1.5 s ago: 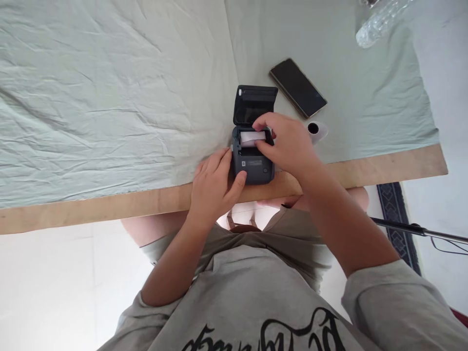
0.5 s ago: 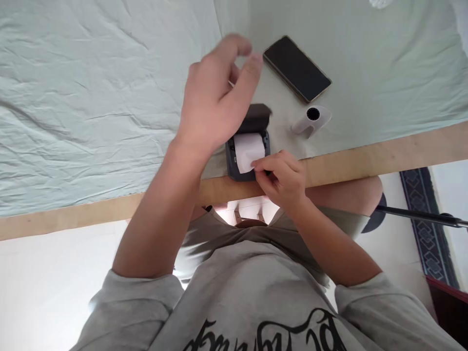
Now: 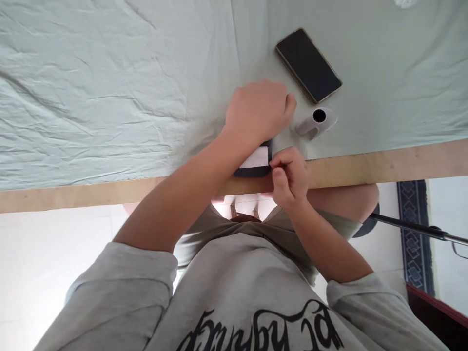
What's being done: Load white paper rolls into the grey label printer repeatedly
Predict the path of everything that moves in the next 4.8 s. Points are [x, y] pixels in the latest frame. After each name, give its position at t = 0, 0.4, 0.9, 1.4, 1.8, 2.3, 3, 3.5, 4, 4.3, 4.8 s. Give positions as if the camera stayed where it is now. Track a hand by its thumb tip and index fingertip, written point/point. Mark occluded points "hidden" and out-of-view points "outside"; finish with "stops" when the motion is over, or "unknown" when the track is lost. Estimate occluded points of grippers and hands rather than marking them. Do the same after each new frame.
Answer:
grey label printer: [253, 156] [255, 158] [250, 143] [251, 145] [250, 145] [248, 145] [248, 144] [247, 141] [247, 143] [247, 142] [248, 139]
white paper roll with narrow core: [256, 157] [256, 157] [256, 157] [256, 157] [256, 157] [256, 157] [256, 157] [256, 157] [248, 144] [306, 115] [380, 119]
left hand: [286, 96]/[273, 118] [286, 107]/[274, 124] [260, 60]/[250, 84] [249, 175]/[229, 132] [250, 181]/[232, 133] [252, 179]/[230, 129] [241, 166]/[223, 131] [241, 165]/[226, 133] [237, 163]/[226, 135] [234, 161]/[227, 135] [239, 165]/[228, 133]
right hand: [273, 167]/[267, 170] [283, 156]/[274, 167] [274, 157]/[276, 169] [270, 154]/[274, 144] [268, 154]/[267, 130] [269, 157]/[266, 131] [266, 151]/[271, 132] [266, 115]/[270, 111] [261, 140]/[248, 126] [303, 128]/[300, 95] [350, 120]/[366, 120]

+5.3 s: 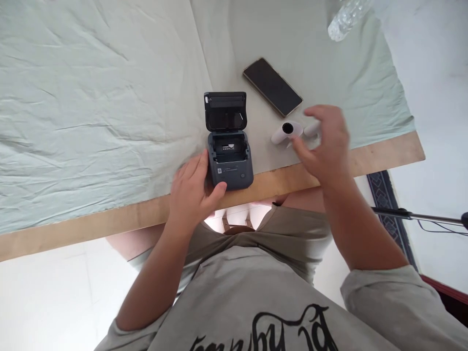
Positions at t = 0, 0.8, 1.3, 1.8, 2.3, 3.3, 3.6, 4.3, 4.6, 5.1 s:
grey label printer: [230, 154] [232, 158] [232, 158] [228, 158] [226, 161] [234, 160] [234, 160] [230, 165] [238, 160] [237, 159]
white paper roll with wide core: [285, 133] [237, 140] [227, 142] [226, 158] [232, 170] stops
left hand: [223, 180]/[209, 150] [224, 182]/[209, 152] [224, 182]/[209, 153] [216, 161]/[209, 141] [204, 108]/[218, 112] [234, 102]/[233, 128] [206, 147]/[205, 139] [238, 197]/[213, 152] [241, 193]/[221, 147] [241, 193]/[217, 149]
right hand: [295, 137]/[301, 115] [242, 148]/[228, 136] [232, 145]/[230, 147] [237, 165]/[235, 170] [239, 174]/[233, 177] [253, 164]/[251, 160] [254, 164]/[251, 156] [247, 170]/[243, 145] [252, 167]/[250, 142] [257, 164]/[253, 134]

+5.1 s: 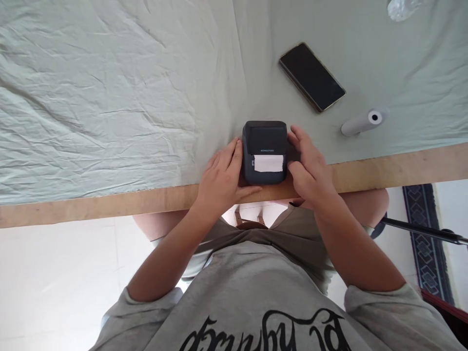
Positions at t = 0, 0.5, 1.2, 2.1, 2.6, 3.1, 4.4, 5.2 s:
white paper roll with narrow core: [362, 122] [362, 122] [362, 122] [362, 122] [362, 122] [362, 122] [375, 118] [267, 135]
white paper roll with wide core: [268, 164] [268, 164] [268, 164] [268, 164] [270, 140] [332, 136] [322, 133] [322, 133]
left hand: [264, 188]/[245, 140] [265, 184]/[243, 140] [265, 184]/[243, 142] [260, 173]/[242, 141] [253, 167]/[242, 142] [249, 168]/[242, 141] stops
right hand: [286, 159]/[286, 126] [289, 169]/[281, 131] [286, 169]/[281, 131] [277, 133]/[276, 128] [277, 137]/[274, 117] [310, 141]/[321, 143] [344, 125]/[376, 110] [271, 140]/[265, 137]

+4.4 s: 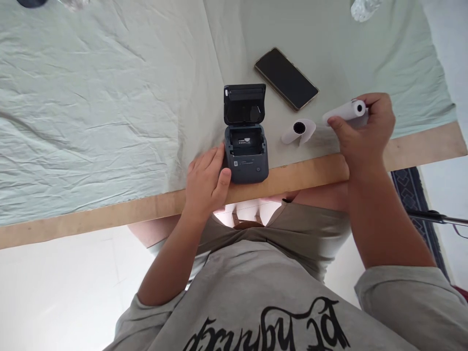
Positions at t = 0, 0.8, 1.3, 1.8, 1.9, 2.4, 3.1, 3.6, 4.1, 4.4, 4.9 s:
grey label printer: [246, 147] [246, 152] [243, 150] [248, 153] [249, 153] [250, 162] [250, 153] stops
white paper roll with narrow core: [347, 113] [248, 137] [246, 152] [248, 162] stops
left hand: [229, 169]/[228, 144] [231, 167]/[226, 146] [215, 144]/[226, 134] [230, 89]/[235, 115] [243, 88]/[247, 110] [270, 115]/[261, 128] [270, 78]/[250, 90] [226, 153]/[224, 144] [248, 185]/[226, 144] [248, 184]/[223, 143] [246, 183]/[227, 143]
right hand: [320, 122]/[346, 105] [252, 141]/[245, 140] [252, 162]/[245, 166] [252, 166]/[243, 170] [251, 167]/[243, 170] [263, 169]/[272, 173] [264, 169]/[275, 175] [264, 167]/[273, 172] [263, 171]/[262, 139] [256, 175]/[261, 138] [244, 185]/[261, 133]

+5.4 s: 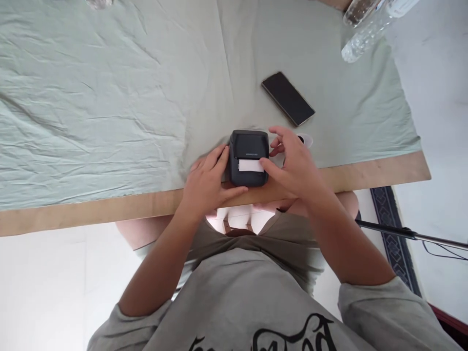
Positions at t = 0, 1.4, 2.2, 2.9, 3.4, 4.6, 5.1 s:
grey label printer: [249, 157] [251, 152] [248, 152] [251, 154] [250, 156] [253, 162] [250, 170]
white paper roll with narrow core: [251, 166] [355, 128] [340, 132] [328, 135] stops
white paper roll with wide core: [304, 140] [304, 140] [297, 141] [282, 146] [254, 140] [252, 166] [253, 167]
left hand: [247, 187]/[230, 146] [245, 185]/[229, 149] [245, 184]/[229, 148] [246, 185]/[230, 149] [247, 187]/[230, 149] [280, 99]/[273, 120] [278, 128]/[267, 141]
right hand: [262, 162]/[265, 132] [347, 129]/[341, 120] [298, 147]/[295, 127] [278, 153]/[276, 139] [256, 147]/[250, 140] [256, 172]/[250, 178] [265, 170]/[264, 178]

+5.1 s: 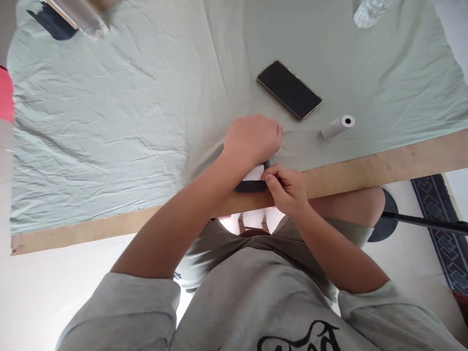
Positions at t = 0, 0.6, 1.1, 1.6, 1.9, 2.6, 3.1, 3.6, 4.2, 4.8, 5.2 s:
grey label printer: [252, 174] [248, 164] [251, 162] [251, 163] [250, 164] [250, 160] [249, 159] stops
white paper roll with wide core: [254, 174] [254, 174] [254, 174] [254, 174] [254, 174] [254, 159] [309, 130] [302, 132] stops
left hand: [277, 126]/[267, 140] [228, 160]/[225, 149] [255, 195]/[229, 152] [256, 191]/[230, 152] [248, 182]/[233, 158] [249, 184]/[234, 158] [249, 188]/[234, 159] [248, 188]/[234, 158] [247, 186]/[235, 157] [247, 185]/[235, 157] [244, 184]/[235, 159]
right hand: [264, 176]/[264, 184] [275, 168]/[271, 177] [272, 159]/[262, 134] [270, 156]/[262, 136] [263, 161]/[266, 144] [257, 156]/[247, 148] [308, 131]/[304, 127] [289, 141]/[296, 131] [329, 128]/[346, 110] [321, 136]/[326, 118] [321, 133]/[349, 119]

